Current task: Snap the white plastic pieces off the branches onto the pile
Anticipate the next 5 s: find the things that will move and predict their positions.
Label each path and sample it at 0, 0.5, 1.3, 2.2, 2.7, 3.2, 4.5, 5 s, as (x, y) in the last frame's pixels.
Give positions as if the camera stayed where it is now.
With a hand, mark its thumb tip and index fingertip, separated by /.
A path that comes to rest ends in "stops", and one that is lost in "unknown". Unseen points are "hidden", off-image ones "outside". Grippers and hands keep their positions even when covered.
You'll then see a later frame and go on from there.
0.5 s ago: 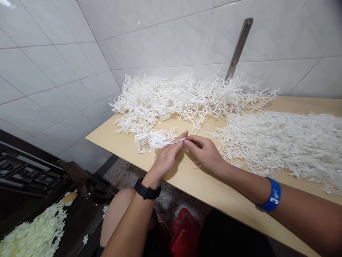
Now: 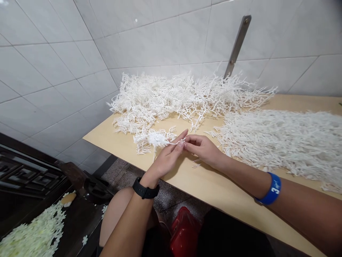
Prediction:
left hand: (184, 142)/(190, 133) (180, 137)/(189, 136) (173, 135)/(182, 130) (174, 134)/(184, 133) (179, 137)/(190, 132) (183, 139)/(191, 142) (181, 138)/(184, 159) (173, 135)/(185, 133)
right hand: (182, 144)/(184, 149) (183, 144)/(185, 151) (191, 148)/(185, 151) (187, 155)/(189, 161) (177, 148)/(178, 152) (181, 149)/(185, 157) (180, 152)/(185, 162) (186, 151)/(179, 154)

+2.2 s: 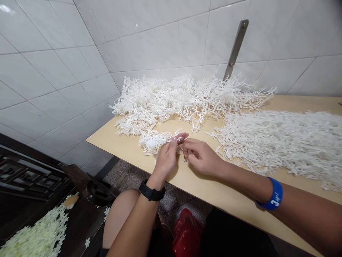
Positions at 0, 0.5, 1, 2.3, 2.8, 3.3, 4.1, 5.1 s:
white plastic branch: (159, 142) (159, 141) (160, 142) (159, 141) (156, 141) (157, 140) (145, 143) (159, 148)
left hand: (175, 135)/(185, 135) (180, 138)/(190, 134) (184, 140)/(192, 143) (182, 139)/(185, 160) (175, 136)/(186, 134) (179, 138)/(189, 148) (161, 135)/(171, 135) unknown
right hand: (188, 156)/(190, 161) (178, 149)/(179, 153) (182, 150)/(186, 158) (181, 153)/(186, 162) (187, 152)/(181, 155) (176, 152)/(184, 161) (197, 156)/(187, 151) (180, 211)/(159, 200)

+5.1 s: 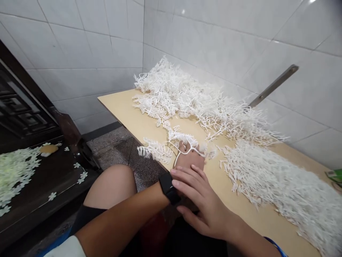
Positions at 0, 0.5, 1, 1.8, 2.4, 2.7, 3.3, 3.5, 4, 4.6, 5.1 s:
white plastic branch: (172, 139) (176, 144) (173, 141) (178, 137) (178, 138) (183, 138) (183, 140) (183, 141) (184, 142) (188, 140) (190, 140)
right hand: (181, 204)/(168, 187) (182, 198)/(170, 181) (196, 188)/(185, 177) (194, 170)/(190, 152) (200, 162)/(193, 158) (198, 162)/(195, 164) (195, 165)/(191, 159) (200, 162)/(195, 163) (211, 158)/(207, 159) (214, 157)/(213, 157) (216, 153)/(210, 158)

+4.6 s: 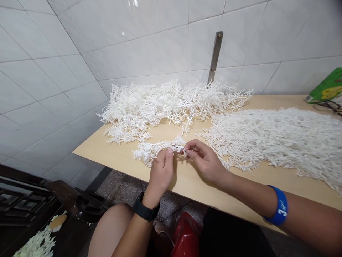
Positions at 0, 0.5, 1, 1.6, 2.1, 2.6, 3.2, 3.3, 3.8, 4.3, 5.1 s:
white plastic branch: (159, 149) (159, 148) (162, 149) (161, 148) (160, 150) (161, 151) (156, 151) (156, 151) (151, 154) (155, 152) (156, 153)
left hand: (171, 149)/(177, 156) (179, 154)/(183, 146) (179, 156)/(185, 148) (173, 151)/(179, 151) (178, 160)/(183, 150) (181, 158)/(187, 150) (179, 152)/(179, 162) (180, 152)/(179, 162) (172, 146)/(176, 145) (179, 152)/(183, 154) (180, 151)/(186, 150)
right hand: (186, 151)/(186, 152) (185, 148)/(185, 153) (183, 152)/(179, 153) (180, 159)/(178, 165) (179, 160)/(173, 166) (179, 161)/(178, 170) (182, 160)/(188, 170) (182, 160)/(190, 170) (187, 153)/(190, 161) (181, 157)/(188, 167) (179, 156)/(180, 161)

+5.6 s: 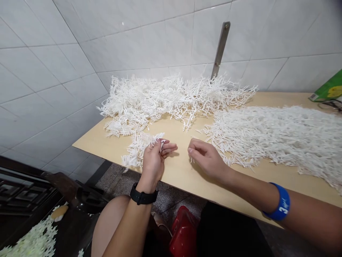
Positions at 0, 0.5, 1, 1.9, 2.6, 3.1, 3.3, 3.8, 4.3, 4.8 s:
white plastic branch: (143, 148) (157, 149) (156, 147) (158, 147) (154, 145) (159, 144) (149, 145) (163, 143) (165, 143) (148, 144)
left hand: (167, 138)/(172, 142) (183, 147)/(188, 151) (172, 141)/(175, 151) (178, 145)/(178, 158) (171, 142)/(179, 138) (173, 141)/(175, 153) (165, 141)/(173, 143) (181, 144)/(187, 153) (184, 146)/(192, 151) (165, 141)/(170, 144)
right hand: (187, 149)/(193, 158) (182, 151)/(179, 155) (188, 155)/(196, 162) (183, 153)/(188, 163) (192, 149)/(184, 150) (186, 158)/(193, 165) (187, 158)/(191, 164) (179, 155)/(181, 161) (179, 156)/(180, 159) (188, 154)/(189, 160)

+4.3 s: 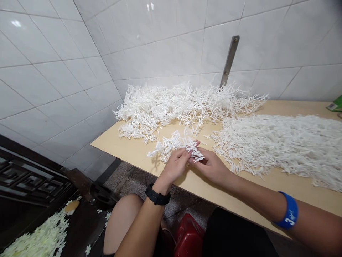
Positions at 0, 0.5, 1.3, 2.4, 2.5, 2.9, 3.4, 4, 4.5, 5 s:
white plastic branch: (175, 146) (159, 146) (164, 144) (160, 142) (161, 142) (166, 143) (171, 143) (168, 144) (163, 139) (166, 141)
left hand: (193, 150)/(200, 155) (175, 145)/(180, 147) (185, 146)/(187, 145) (178, 144)/(179, 147) (179, 143)/(181, 145) (187, 146)/(186, 154) (189, 148)/(190, 156) (186, 145)/(188, 151) (177, 141)/(180, 145) (183, 143)/(186, 143)
right hand: (188, 159)/(189, 162) (197, 157)/(197, 164) (194, 152)/(191, 156) (193, 165)/(199, 174) (194, 161)/(195, 168) (192, 153)/(193, 157) (192, 156)/(197, 164) (191, 154)/(192, 155) (188, 163)/(194, 175) (199, 152)/(193, 153)

